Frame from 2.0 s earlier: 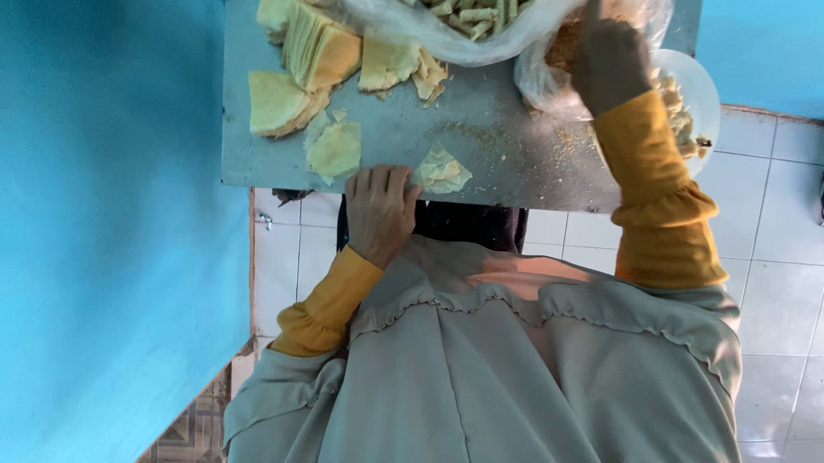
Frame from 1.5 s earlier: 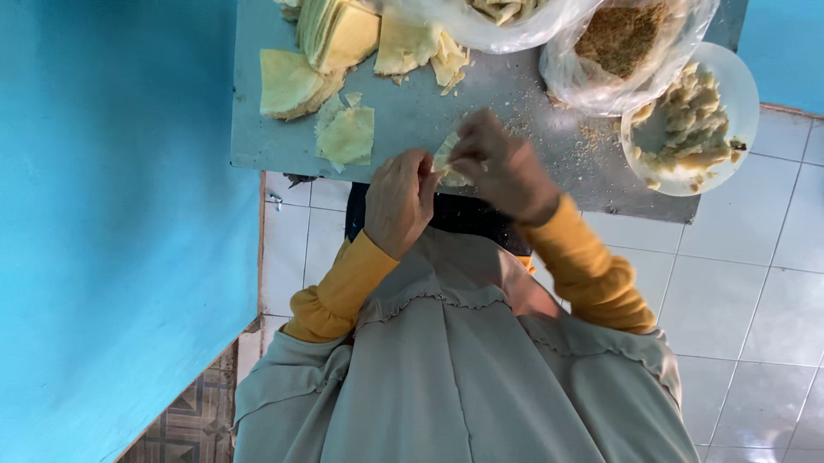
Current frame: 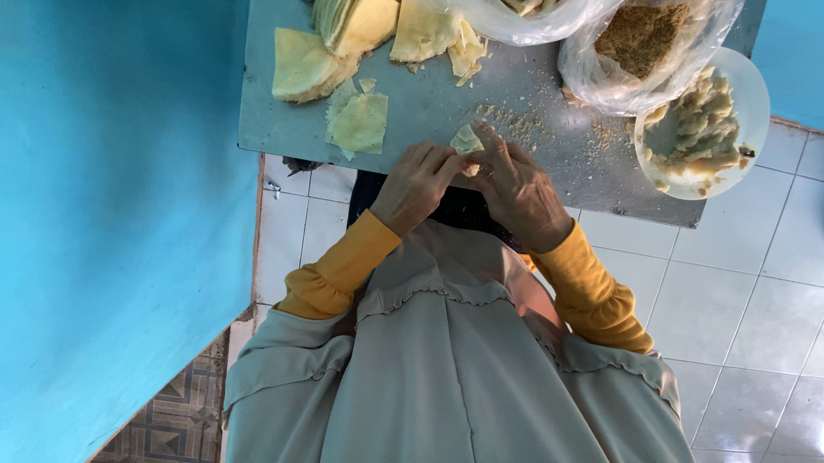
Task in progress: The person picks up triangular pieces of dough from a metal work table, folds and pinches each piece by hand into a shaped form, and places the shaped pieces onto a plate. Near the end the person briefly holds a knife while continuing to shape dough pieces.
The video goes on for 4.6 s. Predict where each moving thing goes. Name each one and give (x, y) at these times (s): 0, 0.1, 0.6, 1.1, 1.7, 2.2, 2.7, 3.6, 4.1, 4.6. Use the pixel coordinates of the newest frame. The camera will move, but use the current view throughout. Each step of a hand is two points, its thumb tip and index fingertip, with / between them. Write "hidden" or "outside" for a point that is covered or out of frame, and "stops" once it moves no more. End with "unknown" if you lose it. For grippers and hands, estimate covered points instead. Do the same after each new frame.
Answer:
thin triangular dough wrapper: (467, 147) (467, 146) (465, 142) (465, 148) (465, 141) (464, 136) (465, 134) (462, 117) hidden hidden
thin triangular dough wrapper: (359, 122) (359, 122) (359, 122) (359, 122) (359, 122) (359, 122) (359, 122) (376, 123) (390, 118) (437, 138)
left hand: (452, 171)/(461, 158) (451, 172)/(462, 155) (453, 174)/(463, 154) (462, 150)/(454, 140) (450, 153)/(455, 146) (450, 160)/(453, 147) (466, 163)/(456, 125) (366, 120)/(360, 114) (380, 102)/(380, 103) (441, 134)/(429, 127)
right hand: (472, 179)/(481, 123) (466, 178)/(480, 121) (475, 162)/(485, 116) (478, 151)/(474, 88) (479, 144)/(481, 106) (478, 151)/(476, 114) (474, 166)/(478, 119) (493, 134)/(467, 91) (559, 18)/outside (461, 128)/(481, 47)

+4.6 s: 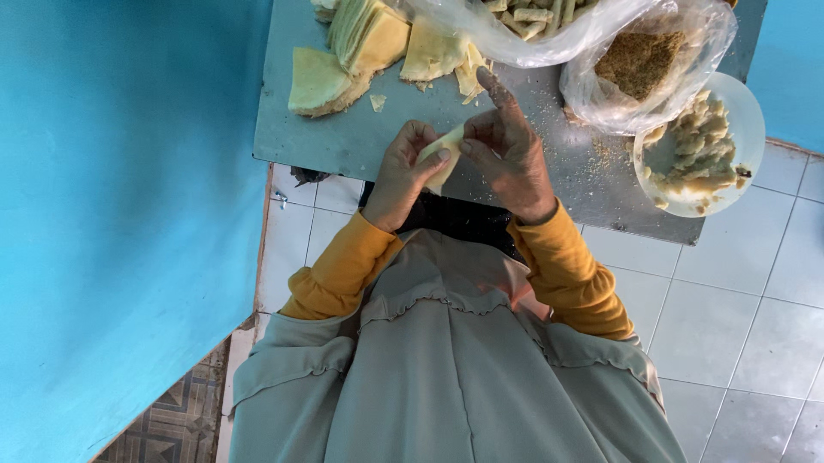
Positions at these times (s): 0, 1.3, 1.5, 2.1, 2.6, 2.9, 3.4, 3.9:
thin triangular dough wrapper: (442, 154) (461, 169) (472, 166) (481, 171) stops
left hand: (446, 151)/(434, 143) (449, 150)/(444, 148) (458, 172)/(447, 156) (459, 207)/(464, 187) stops
right hand: (465, 146)/(485, 71) (472, 162)/(481, 81) (490, 149)/(502, 75) (712, 194)/(692, 155) (655, 169)/(687, 127) (499, 174)/(472, 145) (499, 182)/(470, 153) (512, 175)/(486, 152)

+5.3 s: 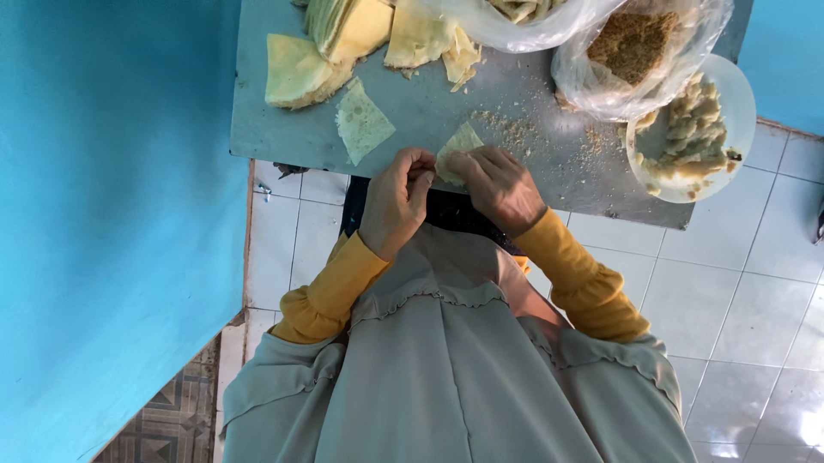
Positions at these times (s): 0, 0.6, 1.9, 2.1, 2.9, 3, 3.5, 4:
thin triangular dough wrapper: (460, 152) (467, 155) (466, 143) (465, 142) (464, 140) (464, 137) (464, 124) hidden
thin triangular dough wrapper: (362, 123) (362, 123) (362, 123) (362, 123) (362, 123) (362, 123) (365, 111) (445, 136)
left hand: (429, 174)/(431, 158) (443, 187)/(455, 166) (451, 154)/(450, 147) (452, 155)/(451, 145) (447, 175)/(452, 144) (450, 172)/(451, 144) (389, 139)/(375, 121) (417, 117)/(435, 115)
right hand: (466, 178)/(453, 162) (500, 160)/(499, 125) (473, 157)/(475, 108) (482, 154)/(476, 118) (479, 168)/(474, 135) (478, 170)/(474, 139) (481, 137)/(488, 79) (490, 110)/(533, 47)

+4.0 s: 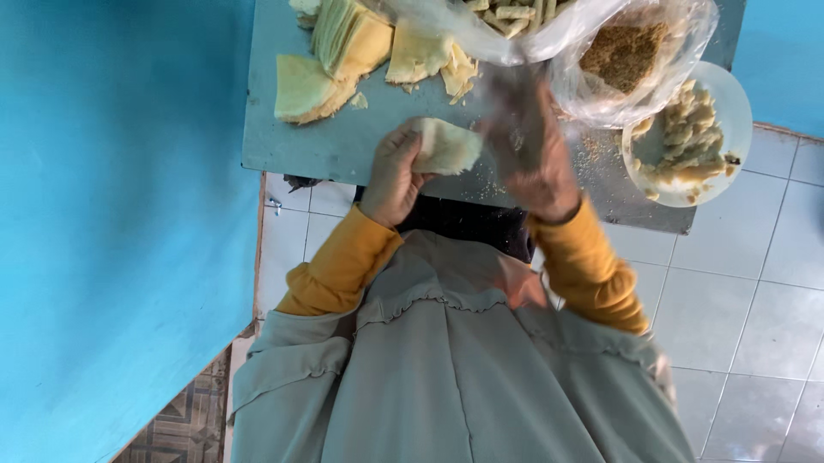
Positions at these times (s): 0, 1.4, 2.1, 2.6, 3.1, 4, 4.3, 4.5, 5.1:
thin triangular dough wrapper: (445, 147) (472, 169) (466, 164) (473, 169) (472, 169) (471, 167) (470, 165) (466, 163) (463, 158)
left hand: (418, 129)/(436, 127) (452, 208)/(458, 185) (448, 203)/(454, 185) (449, 179)/(441, 172) (448, 177)/(438, 169) (448, 188)/(461, 177) (453, 196)/(467, 176) (453, 194)/(467, 175) (451, 190)/(465, 173)
right hand: (486, 121)/(523, 61) (552, 167)/(520, 150) (483, 189)/(460, 173) (641, 59)/(632, 52) (629, 58)/(632, 47) (495, 168)/(492, 133) (501, 168)/(498, 131) (486, 176)/(486, 137) (479, 180)/(477, 140)

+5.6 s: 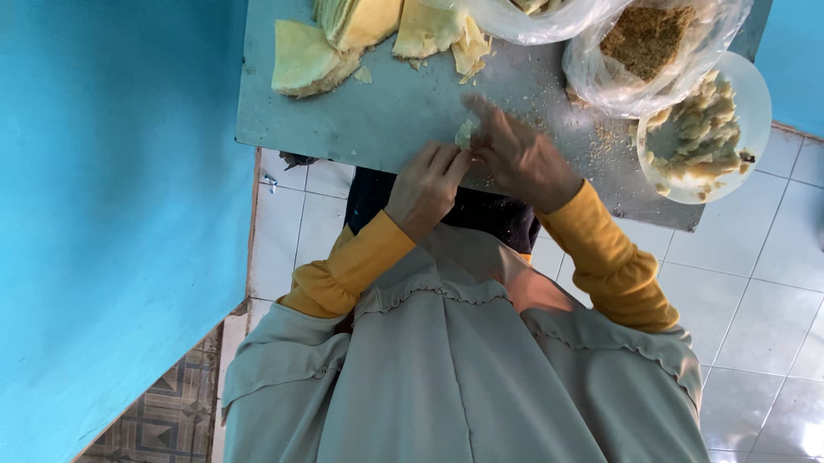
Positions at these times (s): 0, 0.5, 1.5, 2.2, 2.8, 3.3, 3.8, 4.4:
thin triangular dough wrapper: (467, 140) (470, 145) (471, 137) (462, 120) hidden hidden hidden hidden
left hand: (457, 170)/(467, 150) (466, 147)/(462, 143) (455, 161)/(462, 146) (408, 42)/(383, 20) (422, 35)/(396, 10) (430, 25)/outside (451, 38)/(445, 17) (441, 163)/(451, 141)
right hand: (475, 151)/(475, 89) (478, 160)/(473, 85) (483, 154)/(480, 109) (479, 114)/(465, 66) (559, 60)/(563, 23) (592, 53)/(610, 15) outside (491, 153)/(504, 107)

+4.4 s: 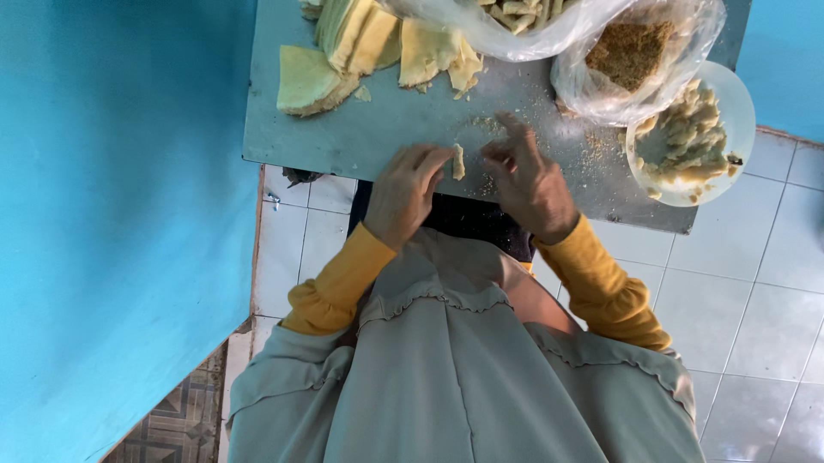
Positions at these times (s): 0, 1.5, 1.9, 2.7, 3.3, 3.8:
small rolled dough stick: (458, 161) (469, 169) (472, 172) (468, 165) (462, 149) (460, 161)
left hand: (439, 175)/(448, 154) (457, 173)/(458, 171) (456, 169)/(460, 167) (460, 186)/(461, 156) (415, 79)/(396, 47) (425, 57)/(410, 30)
right hand: (487, 163)/(497, 120) (481, 169)/(487, 130) (475, 177)/(489, 141) (478, 187)/(482, 150) (477, 156)/(470, 113) (471, 157)/(472, 108)

